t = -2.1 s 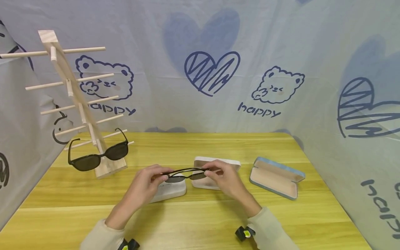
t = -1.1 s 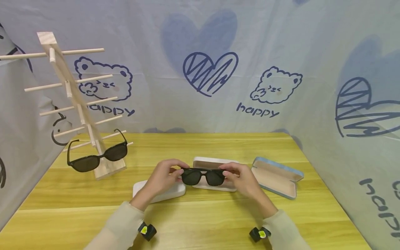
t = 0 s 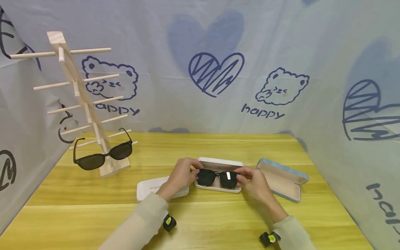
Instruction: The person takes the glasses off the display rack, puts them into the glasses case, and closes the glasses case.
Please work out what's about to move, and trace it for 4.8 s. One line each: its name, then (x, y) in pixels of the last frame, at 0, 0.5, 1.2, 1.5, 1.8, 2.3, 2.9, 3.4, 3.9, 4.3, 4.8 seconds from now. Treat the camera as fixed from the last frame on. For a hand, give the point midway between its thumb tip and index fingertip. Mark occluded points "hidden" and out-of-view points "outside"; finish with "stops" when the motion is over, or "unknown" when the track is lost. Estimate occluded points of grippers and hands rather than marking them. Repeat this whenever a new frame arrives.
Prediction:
left hand: (200, 167) (200, 166) (200, 168) (200, 168) (200, 168) (197, 167) (201, 155) (202, 159) (202, 164) (201, 167) (201, 170)
right hand: (233, 171) (233, 172) (233, 171) (233, 169) (233, 170) (237, 170) (237, 158) (234, 161) (234, 166) (235, 169) (235, 172)

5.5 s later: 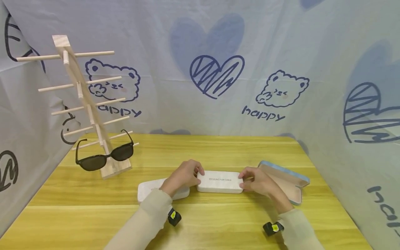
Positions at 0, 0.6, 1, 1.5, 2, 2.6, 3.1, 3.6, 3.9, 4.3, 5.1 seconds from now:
black sunglasses: (107, 156) (107, 156) (107, 156) (107, 156) (107, 156) (107, 156) (107, 156) (107, 156) (105, 157) (106, 157) (124, 156)
left hand: (200, 177) (200, 176) (193, 167) (174, 161) (157, 156) (129, 153) (103, 153) (86, 150) (83, 151) (84, 154) (103, 155)
right hand: (236, 179) (235, 178) (227, 165) (211, 155) (192, 149) (166, 145) (147, 142) (133, 142) (132, 143) (133, 142) (147, 140)

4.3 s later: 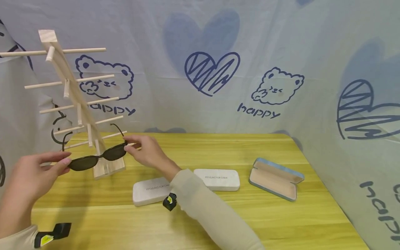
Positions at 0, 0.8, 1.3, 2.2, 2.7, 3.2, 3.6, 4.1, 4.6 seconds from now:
black sunglasses: (99, 157) (118, 156) (130, 157) (159, 157) (173, 157) (180, 158) stops
left hand: (76, 154) (95, 155) (108, 156) (138, 150) (150, 148) (157, 148) (159, 148) (159, 148) (161, 151)
right hand: (127, 142) (141, 139) (152, 140) (179, 140) (191, 142) (197, 144) (197, 149) (195, 152) (195, 152)

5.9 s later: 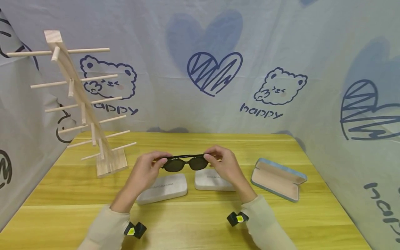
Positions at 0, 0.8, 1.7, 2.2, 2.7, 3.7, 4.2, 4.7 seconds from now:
black sunglasses: (186, 163) (201, 167) (220, 168) (238, 170) (253, 172) (273, 180) stops
left hand: (169, 155) (182, 157) (200, 159) (217, 160) (232, 160) (250, 169) stops
right hand: (203, 153) (217, 156) (236, 159) (253, 163) (269, 168) (288, 180) (291, 182) (291, 182)

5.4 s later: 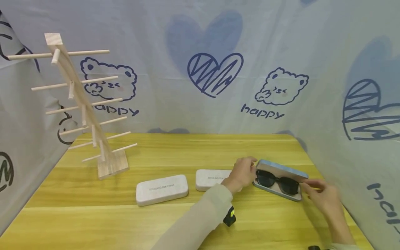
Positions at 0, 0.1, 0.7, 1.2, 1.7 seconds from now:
right hand: (297, 179) (302, 176) (299, 170) (298, 172) (294, 178)

